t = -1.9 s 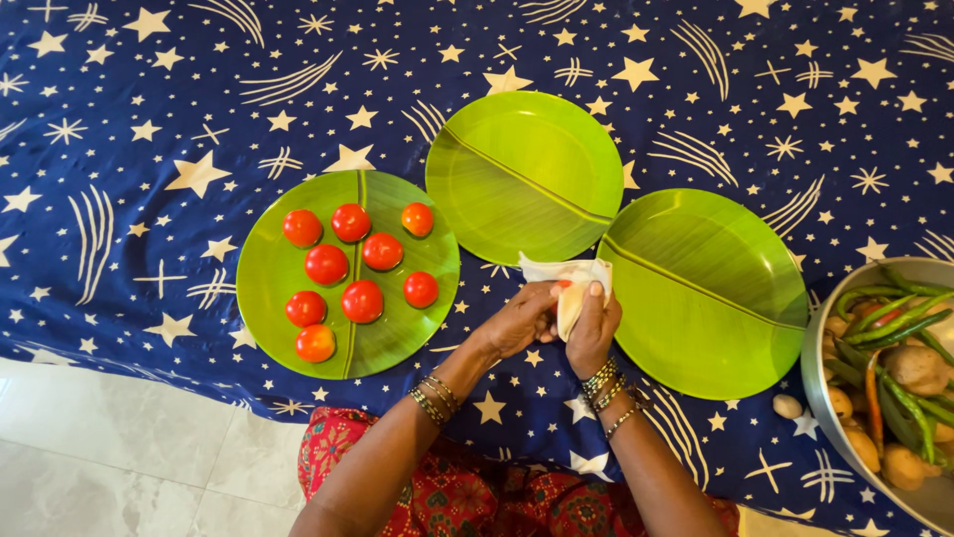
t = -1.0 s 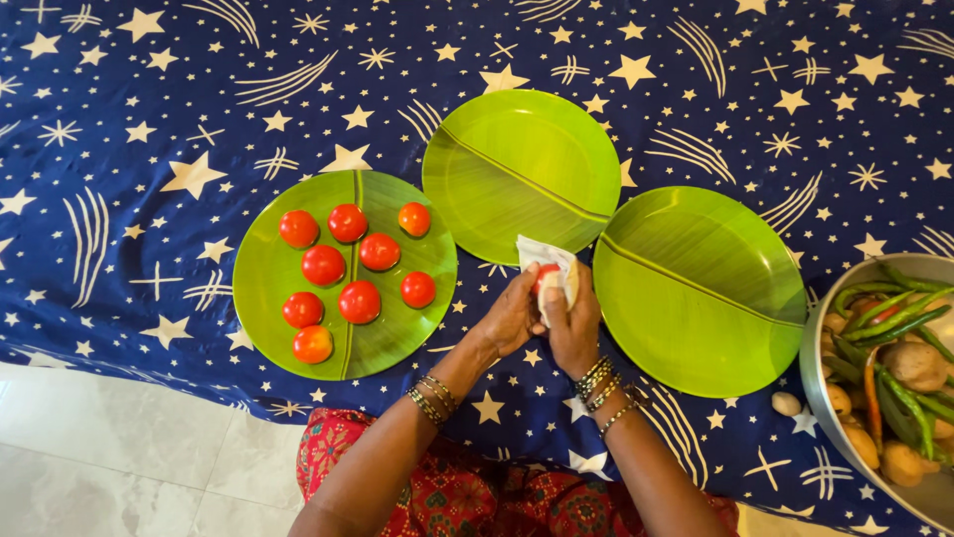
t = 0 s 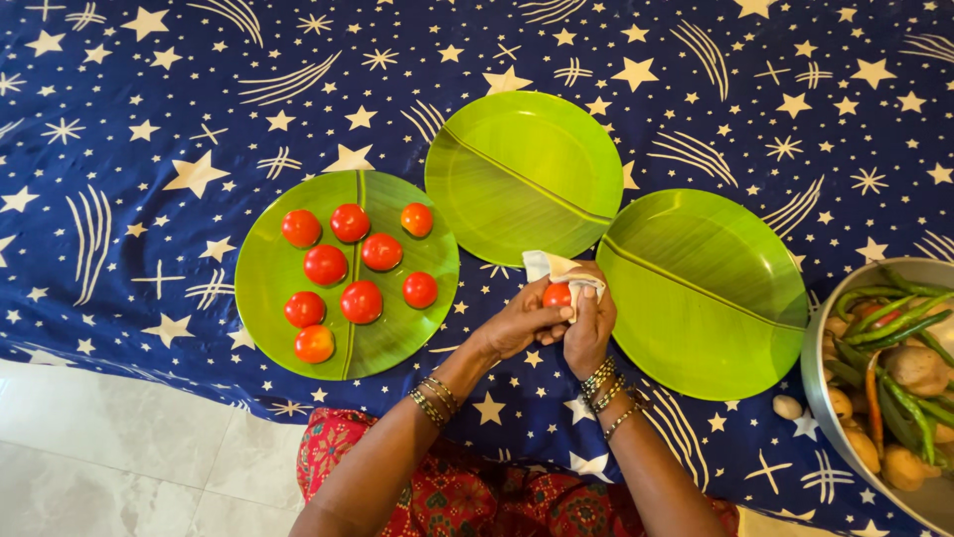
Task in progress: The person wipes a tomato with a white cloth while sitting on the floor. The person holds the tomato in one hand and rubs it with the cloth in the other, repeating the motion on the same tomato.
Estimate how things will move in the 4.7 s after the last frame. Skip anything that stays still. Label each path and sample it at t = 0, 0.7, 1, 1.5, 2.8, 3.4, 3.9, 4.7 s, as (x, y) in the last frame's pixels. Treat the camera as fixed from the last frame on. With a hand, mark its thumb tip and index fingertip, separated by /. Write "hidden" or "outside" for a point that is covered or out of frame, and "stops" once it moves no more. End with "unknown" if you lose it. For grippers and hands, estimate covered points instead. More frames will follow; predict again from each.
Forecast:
red tomato: (556, 297) (557, 285) (558, 280) hidden (566, 280) hidden hidden (553, 291)
left hand: (568, 305)/(578, 290) (546, 272)/(566, 289) (557, 283)/(577, 275) (539, 264)/(570, 287) (554, 283)/(577, 267) (534, 261)/(556, 252) (544, 280)/(563, 269) (561, 298)/(562, 258)
right hand: (591, 284)/(566, 280) (560, 295)/(561, 265) (584, 281)/(565, 258) (560, 291)/(556, 266) (591, 285)/(575, 259) (550, 291)/(554, 264) (551, 288)/(551, 265) (584, 281)/(562, 272)

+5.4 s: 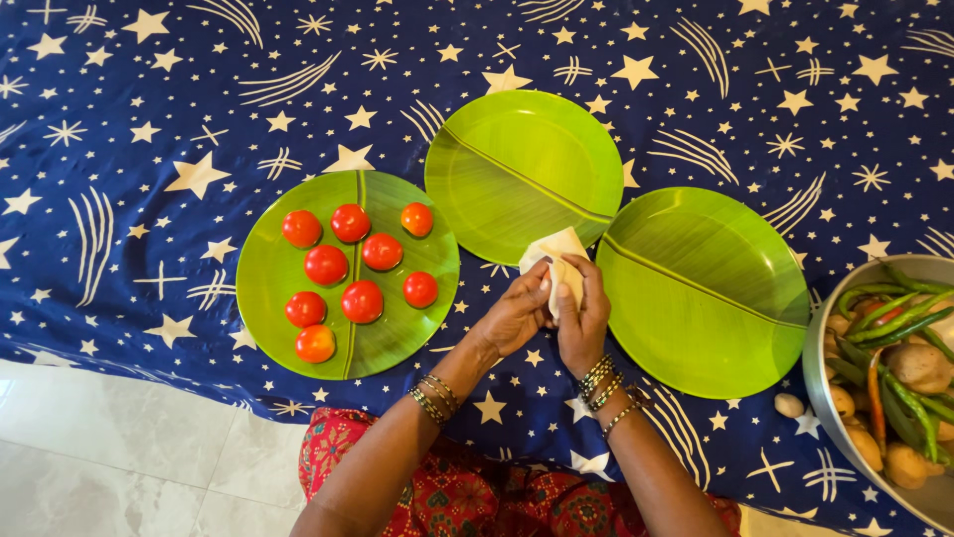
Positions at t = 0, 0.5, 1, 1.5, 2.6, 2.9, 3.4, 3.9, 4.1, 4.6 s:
left hand: (546, 278)/(569, 264) (529, 263)/(556, 265) (538, 263)/(562, 253) (538, 266)/(562, 260) (534, 264)/(554, 252) (565, 307)/(573, 274) (562, 296)/(580, 271) (558, 296)/(576, 281) (545, 273)/(564, 263) (548, 277)/(566, 261)
right hand: (565, 283)/(567, 260) (547, 290)/(558, 262) (556, 291)/(557, 263) (564, 289)/(564, 263) (553, 288)/(544, 267) (584, 286)/(569, 264) (593, 282)/(579, 259) (589, 286)/(576, 267) (557, 289)/(563, 262) (561, 284)/(562, 261)

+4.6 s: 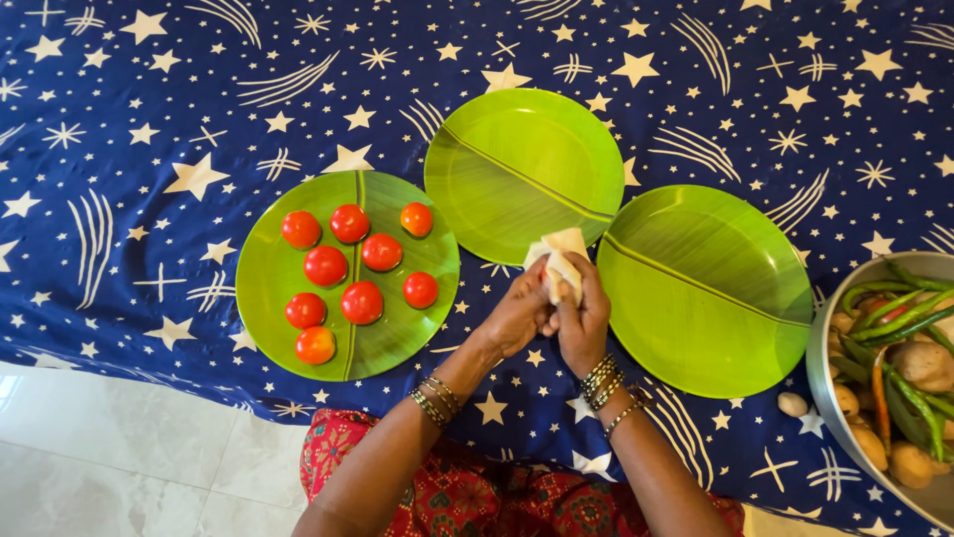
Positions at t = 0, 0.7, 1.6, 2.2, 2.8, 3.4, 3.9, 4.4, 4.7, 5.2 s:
left hand: (549, 276)/(567, 260) (546, 272)/(561, 255) (531, 262)/(561, 274) (545, 276)/(555, 270) (543, 267)/(560, 264) (537, 268)/(555, 265) (543, 271)/(559, 262) (533, 264)/(553, 281) stops
right hand: (562, 284)/(563, 261) (561, 284)/(564, 266) (566, 283)/(562, 258) (546, 291)/(554, 260) (550, 287)/(552, 260) (553, 284)/(554, 261) (553, 288)/(565, 265) (559, 286)/(557, 266) (547, 297)/(555, 263) (551, 291)/(555, 264)

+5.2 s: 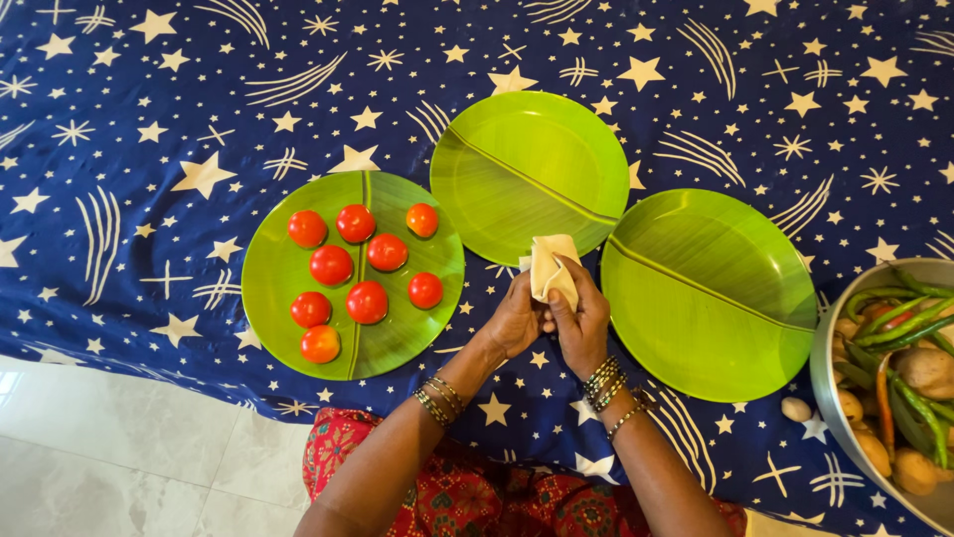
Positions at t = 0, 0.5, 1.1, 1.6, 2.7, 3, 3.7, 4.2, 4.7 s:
left hand: (538, 265)/(562, 280) (544, 268)/(562, 276) (568, 296)/(574, 304) (568, 292)/(574, 309) (559, 287)/(573, 294) (538, 271)/(562, 285) (559, 289)/(576, 287) (556, 281)/(567, 304) (551, 280)/(565, 299)
right hand: (555, 291)/(559, 264) (555, 290)/(559, 260) (593, 281)/(566, 279) (591, 279)/(568, 274) (571, 292)/(562, 269) (559, 289)/(558, 263) stops

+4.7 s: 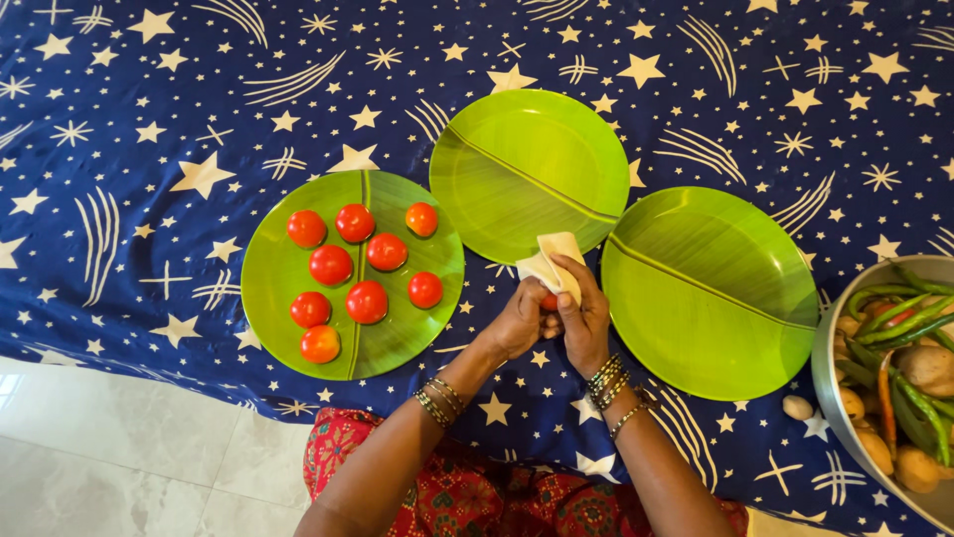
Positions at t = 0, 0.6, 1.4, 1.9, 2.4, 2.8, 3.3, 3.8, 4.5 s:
left hand: (551, 280)/(564, 299) (551, 282)/(565, 300) (539, 273)/(563, 284) (510, 266)/(545, 263) (545, 272)/(566, 277) (526, 259)/(557, 272) (537, 271)/(561, 268) (543, 275)/(566, 273) (527, 266)/(557, 270)
right hand: (561, 293)/(556, 257) (560, 291)/(551, 266) (572, 285)/(552, 264) (537, 313)/(539, 265) (546, 293)/(555, 254) (543, 288)/(553, 258) (550, 291)/(554, 259) (556, 289)/(554, 264) (539, 298)/(551, 257)

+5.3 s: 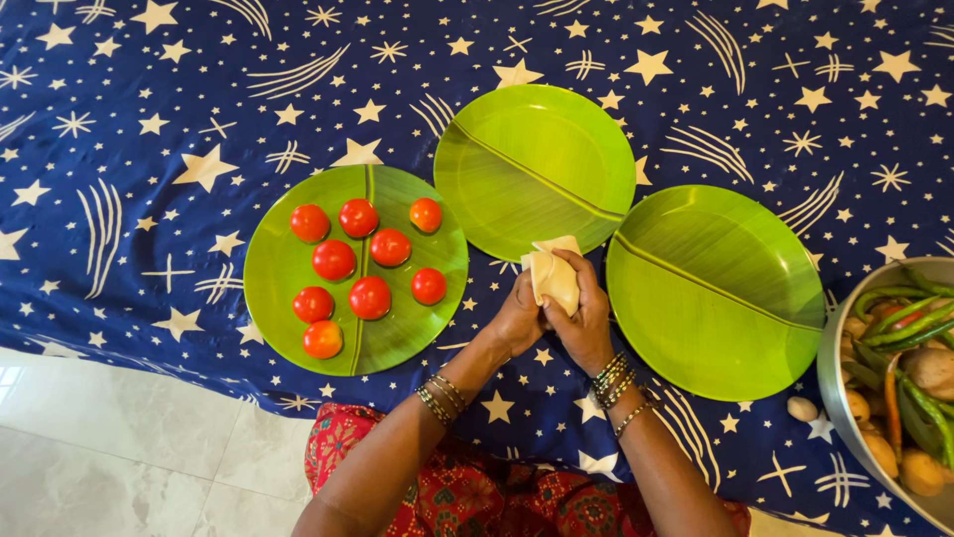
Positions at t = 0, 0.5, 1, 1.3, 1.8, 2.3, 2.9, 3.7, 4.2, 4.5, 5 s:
red tomato: hidden (563, 302) (568, 307) (562, 302) (551, 292) (561, 293) (554, 297) (549, 281) (546, 269) (560, 282) (558, 279)
white cloth: (553, 272) (568, 271) (572, 274) (564, 268) (565, 265) (571, 270) (565, 269) (560, 269) (564, 264) (573, 265) (573, 265)
left hand: (533, 267)/(560, 268) (560, 278)/(571, 300) (573, 291)/(571, 325) (557, 272)/(573, 274) (551, 265)/(572, 289) (560, 279)/(574, 293) (554, 276)/(570, 286) (551, 272)/(568, 267) (552, 266)/(574, 263) (565, 279)/(581, 284) (568, 280)/(579, 282)
right hand: (544, 296)/(557, 254) (587, 279)/(573, 270) (583, 284)/(572, 278) (571, 287)/(567, 261) (577, 279)/(568, 257) (588, 279)/(568, 265) (577, 281)/(568, 260) (558, 290)/(561, 259) (563, 289)/(571, 257) (595, 280)/(574, 262) (592, 281)/(571, 258)

